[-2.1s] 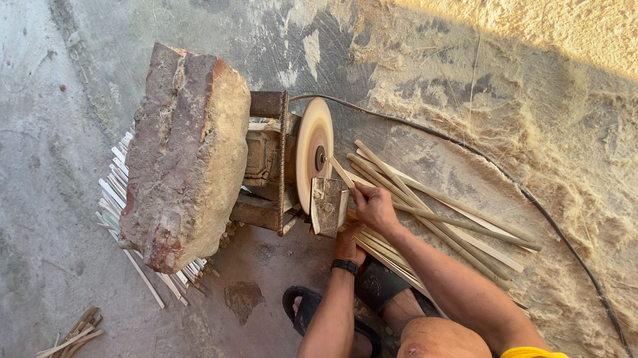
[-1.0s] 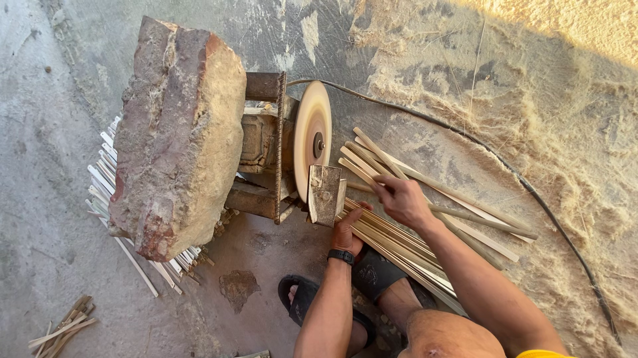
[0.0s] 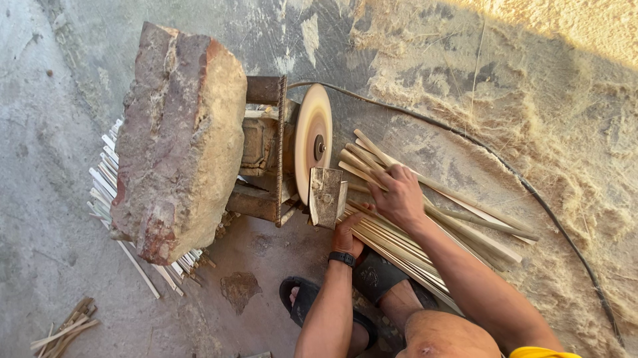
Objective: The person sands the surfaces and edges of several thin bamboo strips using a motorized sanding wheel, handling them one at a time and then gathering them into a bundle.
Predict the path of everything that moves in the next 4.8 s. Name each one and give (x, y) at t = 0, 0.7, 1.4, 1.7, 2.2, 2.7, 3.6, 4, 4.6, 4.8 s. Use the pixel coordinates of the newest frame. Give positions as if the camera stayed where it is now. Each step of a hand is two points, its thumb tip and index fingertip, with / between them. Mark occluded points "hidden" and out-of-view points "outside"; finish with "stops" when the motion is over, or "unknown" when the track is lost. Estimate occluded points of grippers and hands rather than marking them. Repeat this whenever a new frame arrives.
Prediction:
thin bamboo strip: hidden (393, 227) (425, 209) hidden hidden hidden hidden hidden hidden hidden
thin bamboo strip: hidden hidden hidden hidden hidden hidden (391, 227) (412, 208) hidden hidden
right hand: (369, 187)/(372, 178) (353, 181)/(349, 177) (370, 186)/(373, 171) (380, 200)/(378, 194) (355, 179)/(354, 172) (361, 175)/(364, 161) (350, 176)/(346, 171) (356, 171)/(355, 165) (381, 204)/(378, 204) (362, 181)/(358, 173)

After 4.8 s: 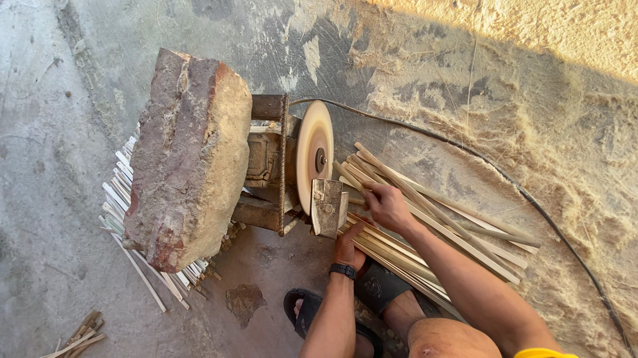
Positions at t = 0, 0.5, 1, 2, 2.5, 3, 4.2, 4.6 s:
thin bamboo strip: hidden hidden (416, 257) (418, 231) hidden hidden hidden hidden
right hand: (365, 193)/(361, 186) (358, 185)/(357, 174) (377, 227)/(380, 225) (360, 189)/(358, 177) (360, 192)/(357, 188) (349, 181)/(351, 179) (351, 188)/(349, 192) (351, 187)/(354, 175)

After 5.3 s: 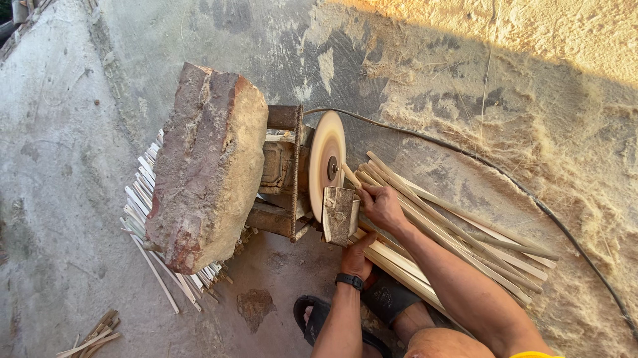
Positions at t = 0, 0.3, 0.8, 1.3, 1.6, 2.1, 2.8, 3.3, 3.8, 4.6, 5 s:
thin bamboo strip: (409, 244) (425, 232) (433, 230) hidden hidden hidden hidden hidden hidden hidden hidden
thin bamboo strip: hidden hidden hidden hidden hidden hidden hidden (420, 263) (420, 236) hidden hidden
thin bamboo strip: hidden hidden hidden hidden hidden hidden hidden hidden hidden (429, 241) (408, 244)
right hand: (359, 191)/(356, 187) (360, 188)/(362, 179) (377, 226)/(378, 226) (359, 191)/(358, 188) (360, 189)/(359, 177) (376, 213)/(374, 212) (357, 190)/(359, 183) (377, 225)/(378, 223) (364, 196)/(361, 195) (378, 215)/(379, 214) (359, 197)/(357, 192)

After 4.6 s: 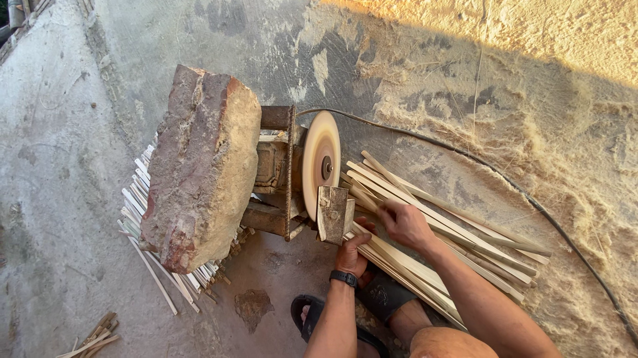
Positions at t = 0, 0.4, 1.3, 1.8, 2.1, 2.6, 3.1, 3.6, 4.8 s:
thin bamboo strip: (429, 240) (408, 243) hidden hidden hidden hidden hidden hidden hidden
thin bamboo strip: hidden hidden hidden (406, 243) (424, 233) hidden hidden hidden hidden
thin bamboo strip: hidden hidden hidden hidden hidden (421, 259) (408, 244) (415, 236) hidden
right hand: (378, 214)/(379, 213) (359, 196)/(357, 191) (374, 212)/(382, 204) (359, 195)/(354, 192) (364, 195)/(366, 190) (375, 224)/(381, 223) (355, 192)/(354, 188) (360, 192)/(359, 182) (361, 194)/(361, 182)

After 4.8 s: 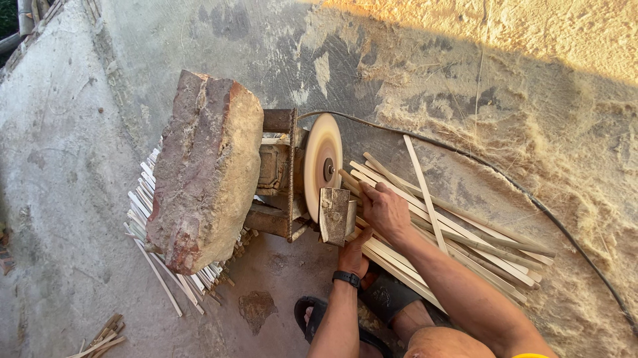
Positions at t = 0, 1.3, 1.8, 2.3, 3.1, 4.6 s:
right hand: (362, 194)/(363, 182) (363, 198)/(363, 188) (373, 203)/(372, 200) (363, 191)/(365, 187) (368, 196)/(366, 195) (362, 196)/(360, 190)

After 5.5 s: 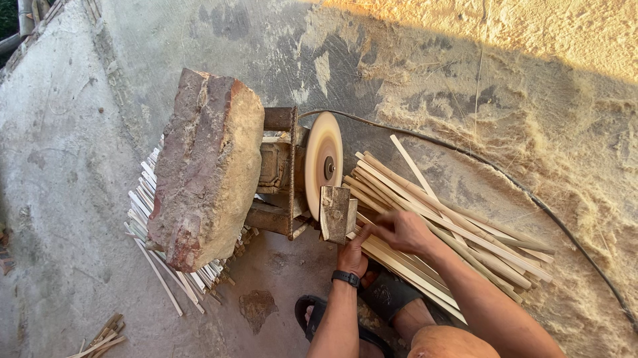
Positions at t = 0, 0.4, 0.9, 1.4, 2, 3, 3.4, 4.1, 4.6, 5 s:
bundle of bamboo strips: (407, 271) (397, 265) (395, 264) (408, 272) (400, 270) (407, 272) (400, 268) (405, 273) (401, 269) (399, 270)
thin bamboo strip: (421, 262) (408, 243) (418, 235) hidden hidden hidden hidden hidden hidden hidden
thin bamboo strip: hidden hidden hidden (428, 254) (429, 234) hidden hidden hidden hidden hidden
thin bamboo strip: hidden hidden hidden hidden hidden (422, 261) (413, 238) (438, 223) hidden hidden
right hand: (376, 223)/(379, 219) (358, 194)/(357, 192) (357, 191)/(358, 182) (384, 223)/(383, 220) (363, 191)/(365, 184) (379, 223)/(377, 222) (362, 186)/(360, 183) (374, 196)/(378, 182) (368, 197)/(365, 191) (365, 195)/(365, 189)

